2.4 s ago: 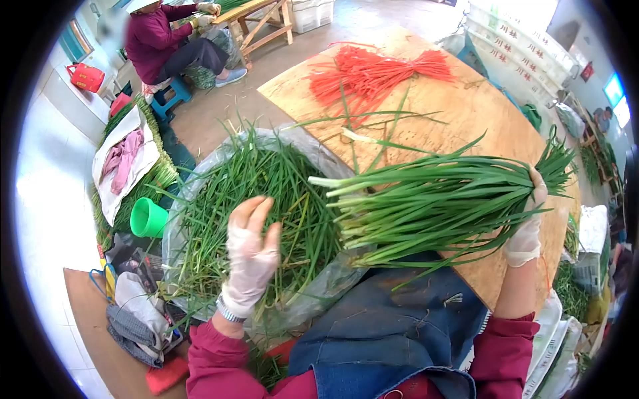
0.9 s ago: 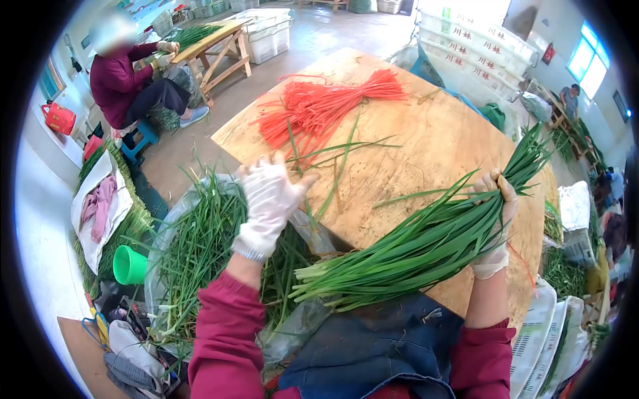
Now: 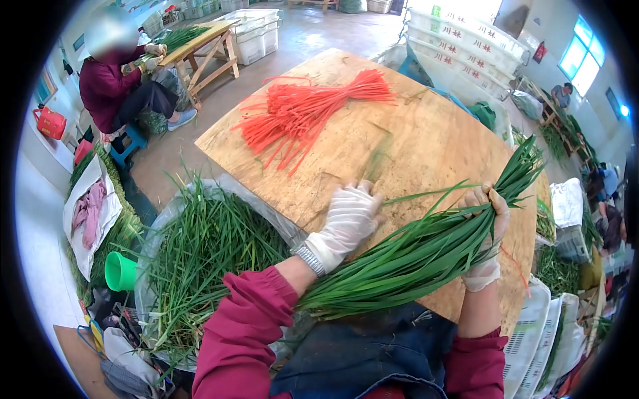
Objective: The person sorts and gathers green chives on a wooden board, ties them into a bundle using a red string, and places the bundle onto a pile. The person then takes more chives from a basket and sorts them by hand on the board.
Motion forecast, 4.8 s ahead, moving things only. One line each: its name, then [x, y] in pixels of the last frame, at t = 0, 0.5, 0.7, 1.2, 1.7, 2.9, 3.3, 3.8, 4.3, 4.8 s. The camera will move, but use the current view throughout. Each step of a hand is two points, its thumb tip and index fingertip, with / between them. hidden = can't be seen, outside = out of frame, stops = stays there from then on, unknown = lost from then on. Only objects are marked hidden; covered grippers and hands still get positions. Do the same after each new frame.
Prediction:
large bunch of green chives: [419, 254] [407, 252] [400, 246] [387, 237] [386, 239] [377, 229] [368, 231] [365, 232] [366, 230] [360, 228]
loose chive leaf scraps: [371, 168] [236, 265] hidden hidden hidden hidden hidden hidden hidden hidden
left hand: [376, 214]/[375, 194] [209, 285]/[208, 277] [270, 291]/[267, 275] [267, 272]/[262, 265] [197, 277]/[195, 274] [288, 253]/[289, 253] [225, 272]/[226, 274] [265, 265]/[262, 253] [273, 243]/[276, 244] [167, 302]/[163, 293]
right hand: [493, 192]/[487, 187] [480, 176]/[478, 179] [473, 177]/[469, 183] [468, 174]/[453, 176] [462, 176]/[448, 179] [449, 164]/[431, 167] [442, 160]/[430, 166] stops

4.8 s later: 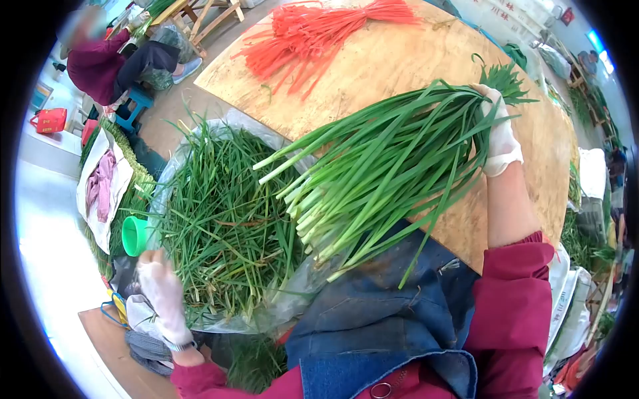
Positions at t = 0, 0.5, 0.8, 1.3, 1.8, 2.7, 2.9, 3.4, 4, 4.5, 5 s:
large bunch of green chives: [387, 160] [395, 157] [406, 128] [443, 144] [440, 165] stops
small bunch of sorted chives: hidden hidden hidden hidden [415, 214] [443, 222] [440, 228] [440, 221] [460, 221] [453, 210] [458, 211]
left hand: [172, 261]/[166, 252] [350, 263]/[345, 252] [334, 225]/[335, 228] [355, 240]/[357, 243] [350, 260]/[342, 267] [170, 267]/[160, 252] [336, 302]/[334, 284] [390, 272]/[393, 273] [264, 274]/[257, 263] [368, 267]/[370, 265] [393, 269]/[392, 268]
right hand: [480, 89]/[465, 88] [480, 84]/[463, 87] [486, 33]/[486, 46] [392, 229]/[385, 248] [399, 228]/[396, 227] [422, 256]/[408, 241] [421, 265]/[403, 247] [413, 255]/[401, 237] [434, 237]/[423, 232] [408, 221]/[410, 229] [422, 241]/[414, 246]

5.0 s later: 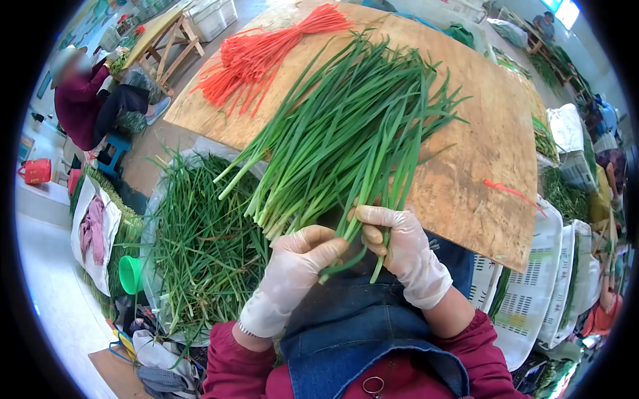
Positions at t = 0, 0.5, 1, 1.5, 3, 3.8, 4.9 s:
small bunch of sorted chives: [389, 175] [400, 171] [405, 169] [384, 177] [376, 177] [373, 175] [455, 143]
left hand: [335, 236]/[339, 238] [181, 282]/[184, 281] [298, 234]/[291, 226] [208, 285]/[204, 280] [325, 271]/[322, 258] [245, 276]/[247, 271] [305, 225]/[300, 222]
right hand: [362, 209]/[356, 215] [370, 198]/[369, 205] [382, 201]/[374, 202] [344, 212]/[349, 217] [343, 212]/[343, 219] [340, 212]/[337, 212] [442, 165]/[415, 168]

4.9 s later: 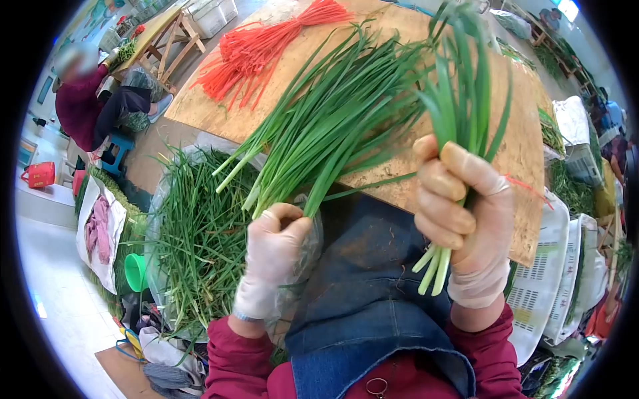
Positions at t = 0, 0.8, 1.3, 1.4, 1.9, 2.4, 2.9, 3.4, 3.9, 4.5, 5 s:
large bunch of green chives: [324, 120] [324, 120] [324, 120] [324, 120] [324, 120] [324, 120] [324, 120] [324, 120] [324, 120] [324, 120] [307, 92]
small bunch of sorted chives: [459, 130] [362, 161] [367, 164] [367, 164] [386, 161] [369, 166] [377, 167] [377, 166] [374, 168] [381, 172] [435, 50]
left hand: [306, 219]/[301, 215] [298, 233]/[293, 226] [328, 226]/[331, 223] [323, 222]/[329, 219] [288, 223]/[294, 224] [320, 242]/[322, 220] [277, 239]/[274, 223] [338, 256]/[336, 241] [304, 274]/[309, 249] [305, 241]/[294, 216] [284, 139]/[278, 131]
right hand: [447, 153]/[418, 156] [330, 214]/[336, 214] [336, 210]/[338, 215] [335, 210]/[336, 216] [354, 202]/[351, 207] [332, 206]/[335, 204] [348, 209]/[351, 211] [345, 209]/[351, 208] [346, 220]/[352, 207] [360, 219]/[356, 211] [426, 55]/[419, 69]

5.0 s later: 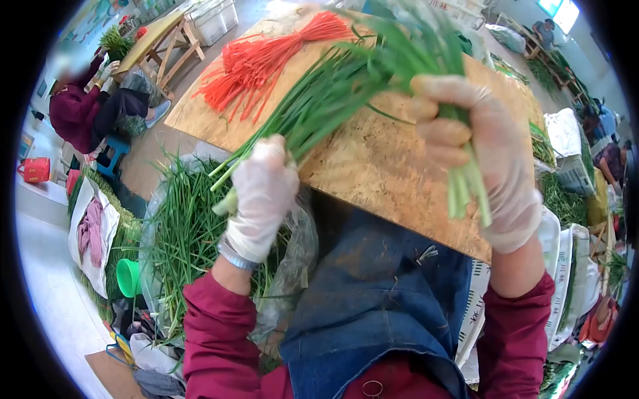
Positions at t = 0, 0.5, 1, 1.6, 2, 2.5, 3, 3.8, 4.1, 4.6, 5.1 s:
large bunch of green chives: [310, 110] [296, 116] stops
small bunch of sorted chives: [434, 80] [446, 124] [440, 149] [454, 138] [400, 153] [408, 159] [306, 174] [251, 211] [262, 205] [270, 207] [278, 203]
few chive stalks with a withered leaf: hidden hidden hidden hidden [178, 261] [177, 264] [176, 226] [227, 233] [230, 230] [240, 236] [248, 238]
left hand: [286, 155]/[280, 146] [212, 134]/[223, 134] [224, 262]/[208, 242] [188, 271]/[189, 265] [188, 305]/[184, 303] [188, 305]/[187, 304] [182, 267]/[184, 262] [239, 272]/[240, 263] [213, 288]/[216, 281] [239, 279]/[237, 258] [159, 251]/[159, 251]
right hand: [426, 84]/[419, 97] [440, 136]/[427, 141] [441, 166]/[415, 173] [468, 164]/[433, 157] [409, 182]/[387, 183] [416, 186]/[393, 186] [289, 224]/[284, 214] [241, 261]/[250, 254] [246, 256]/[253, 248] [256, 260]/[265, 248] [271, 258]/[275, 250]

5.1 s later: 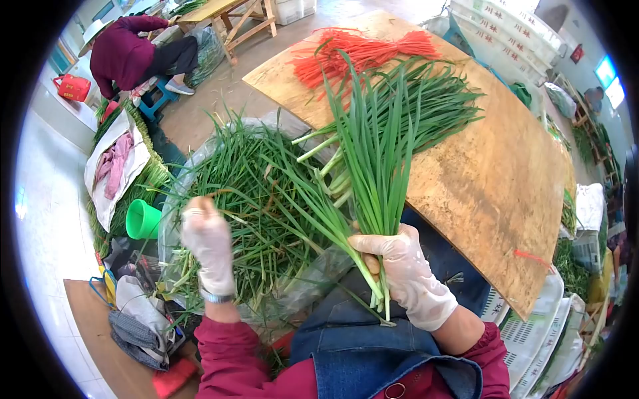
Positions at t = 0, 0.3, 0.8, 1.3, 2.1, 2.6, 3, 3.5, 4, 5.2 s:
small bunch of sorted chives: [377, 190] [384, 191] [460, 182] [456, 193] [462, 190] [492, 193] [474, 185] [472, 184] [456, 177] [453, 182]
few chive stalks with a withered leaf: [324, 214] [325, 207] [402, 185] hidden hidden hidden hidden hidden hidden hidden
left hand: [210, 201]/[208, 201] [299, 234]/[306, 225] [428, 216]/[425, 199] [426, 220]/[421, 217] [243, 245]/[241, 244] [345, 201]/[340, 191] [213, 250]/[210, 247] [364, 186]/[360, 177] [393, 208]/[395, 203] [390, 250]/[396, 237]
right hand: [355, 239]/[357, 233] [362, 240]/[363, 231] [440, 223]/[425, 227] [430, 228]/[425, 232] [443, 219]/[433, 215] [489, 220]/[465, 207] [452, 210]/[449, 211] [446, 209]/[440, 209] [426, 197]/[421, 200] [424, 204]/[417, 209]

